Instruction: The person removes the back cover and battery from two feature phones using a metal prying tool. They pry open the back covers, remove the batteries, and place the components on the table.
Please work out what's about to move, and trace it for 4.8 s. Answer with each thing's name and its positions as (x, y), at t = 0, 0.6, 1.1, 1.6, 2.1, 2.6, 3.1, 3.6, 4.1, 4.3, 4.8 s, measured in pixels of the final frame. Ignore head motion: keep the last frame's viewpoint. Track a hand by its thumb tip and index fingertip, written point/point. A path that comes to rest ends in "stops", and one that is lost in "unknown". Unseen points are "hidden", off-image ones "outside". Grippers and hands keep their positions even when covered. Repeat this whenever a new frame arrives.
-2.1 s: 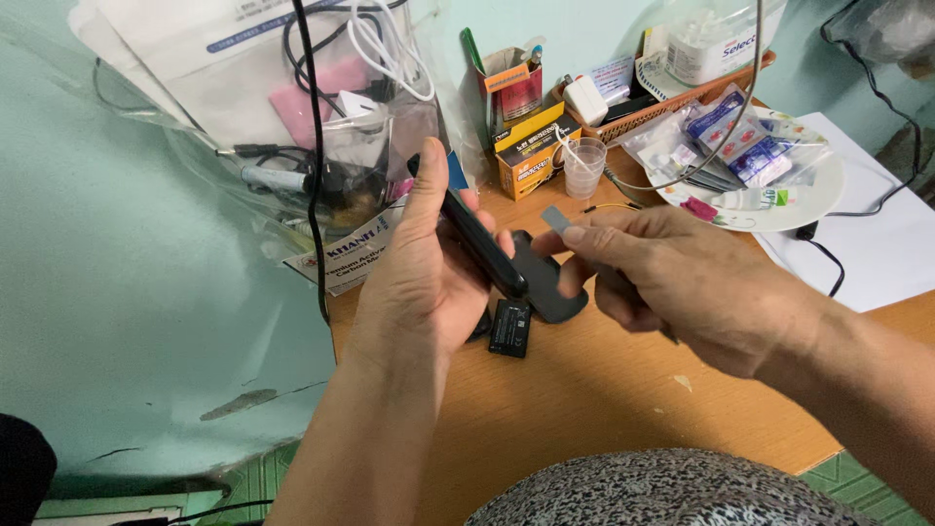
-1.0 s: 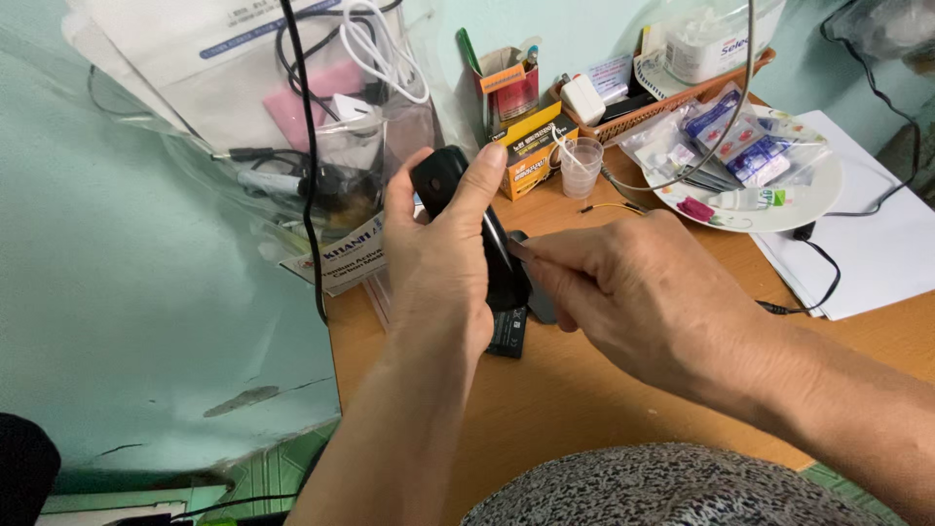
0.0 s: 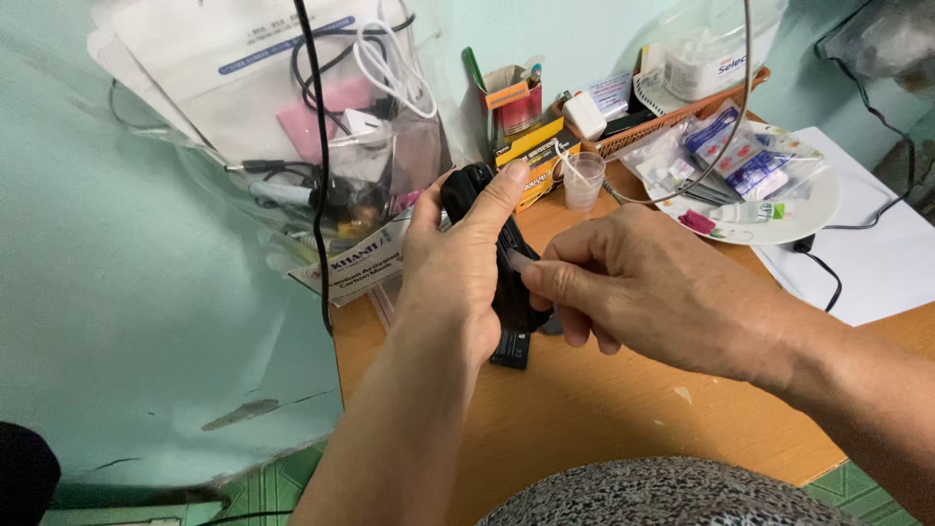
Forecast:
black feature phone with BL-5CB battery: (504, 248) (527, 270) (543, 256) (577, 271) (605, 295) (633, 280) (647, 278) (660, 283) (644, 290) (634, 296) (608, 285)
black phone back cover: (492, 251) (512, 276) (501, 282) (464, 340) (440, 361) (570, 342) (656, 363) (650, 349) stops
flat metal prying tweezers: (552, 281) (578, 265) (618, 270) (651, 300) (670, 322) (697, 311) (711, 312) (726, 320) (709, 324) (697, 330) (672, 319)
dark gray phone back cover: (544, 286) (544, 286) (544, 286) (544, 286) (544, 286) (544, 286) (544, 286) (544, 286) (522, 278) (514, 280) (503, 282)
left hand: (508, 164)/(479, 180) (520, 187)/(492, 202) (469, 179)/(515, 197) (441, 265)/(476, 252) (425, 319)/(423, 302) (550, 302)/(541, 279) (618, 323)/(604, 304) (608, 322)/(601, 296) (568, 346)/(565, 296) (558, 347)/(555, 298) (552, 338)/(543, 294)
right hand: (522, 269)/(562, 324) (535, 274)/(555, 306) (573, 248)/(583, 285) (614, 268)/(628, 292) (636, 290)/(650, 323) (664, 279)/(666, 305) (680, 279)/(679, 306) (695, 286)/(693, 312) (674, 289)/(679, 318) (663, 299)/(661, 321) (636, 287)/(638, 309)

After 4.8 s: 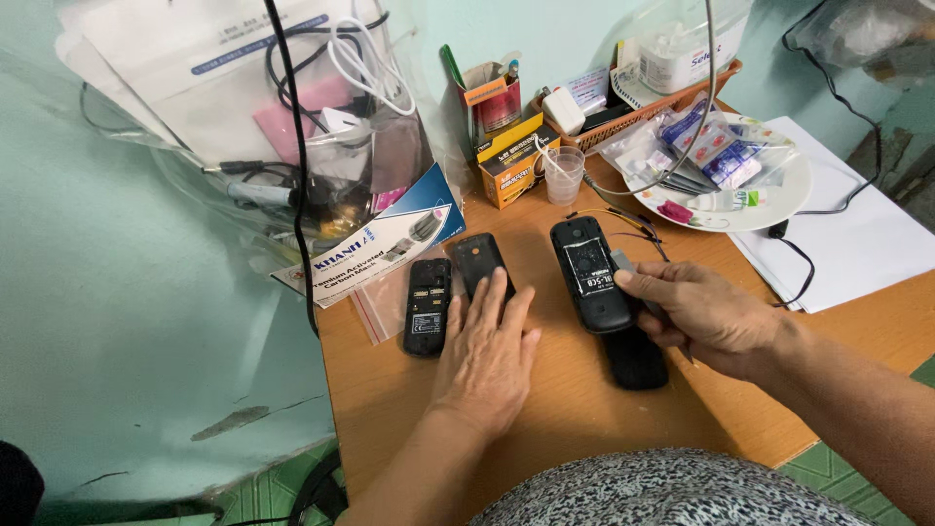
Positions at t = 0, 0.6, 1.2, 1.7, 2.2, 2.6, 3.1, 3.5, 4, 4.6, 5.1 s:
black feature phone with BL-5CB battery: (590, 275) (560, 218) (547, 226) (551, 227) (547, 224) (553, 226) (559, 237) (541, 231) (536, 235) (537, 219) (523, 232)
flat metal prying tweezers: (653, 305) (669, 260) (640, 256) (611, 272) (597, 275) (653, 201) (644, 209) (692, 208) (659, 170) (679, 182) (616, 249)
dark gray phone back cover: (482, 275) (467, 251) (467, 251) (467, 251) (467, 251) hidden hidden hidden hidden hidden hidden
left hand: (535, 329)/(526, 285) (548, 190)/(578, 191) (494, 151)/(558, 168) (508, 152)/(561, 181) (516, 152)/(566, 210) (507, 143)/(585, 166) (540, 145)/(594, 197) (502, 159)/(576, 162) (496, 164)/(558, 180) (499, 155)/(536, 161) (472, 165)/(526, 187)
right hand: (617, 275)/(620, 297) (643, 217)/(617, 250) (614, 241)/(600, 263) (574, 248)/(590, 298) (565, 255)/(585, 304) (639, 187)/(624, 196) (622, 206)/(614, 186) (677, 153)/(656, 180) (696, 124)/(675, 133) (652, 180)/(630, 181) (604, 250)/(578, 237)

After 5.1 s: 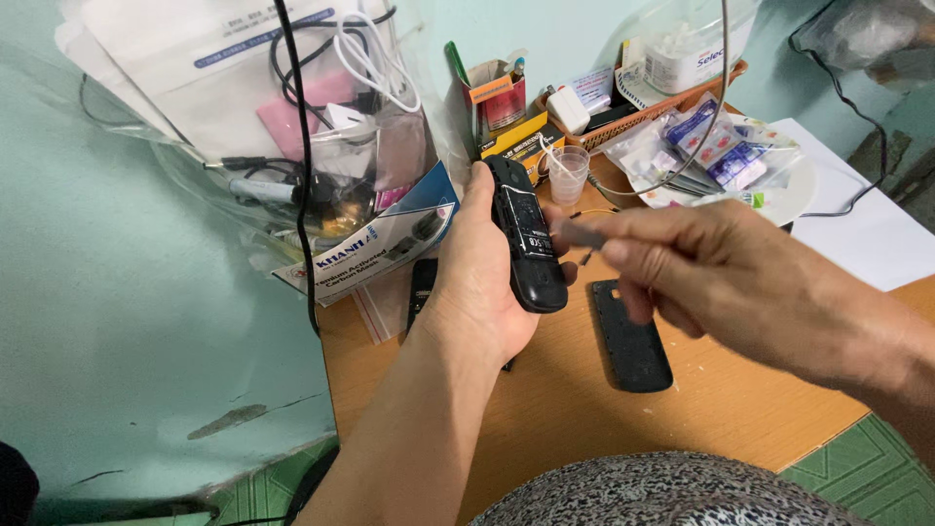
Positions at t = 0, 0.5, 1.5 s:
black feature phone with BL-5CB battery: (526, 234) (538, 240) (546, 234)
flat metal prying tweezers: (621, 250) (600, 273) (625, 245)
left hand: (475, 167)/(529, 189) (504, 162)/(551, 186) (520, 161)/(563, 198)
right hand: (610, 250)/(582, 238) (605, 287)/(562, 258) (592, 224)/(592, 268)

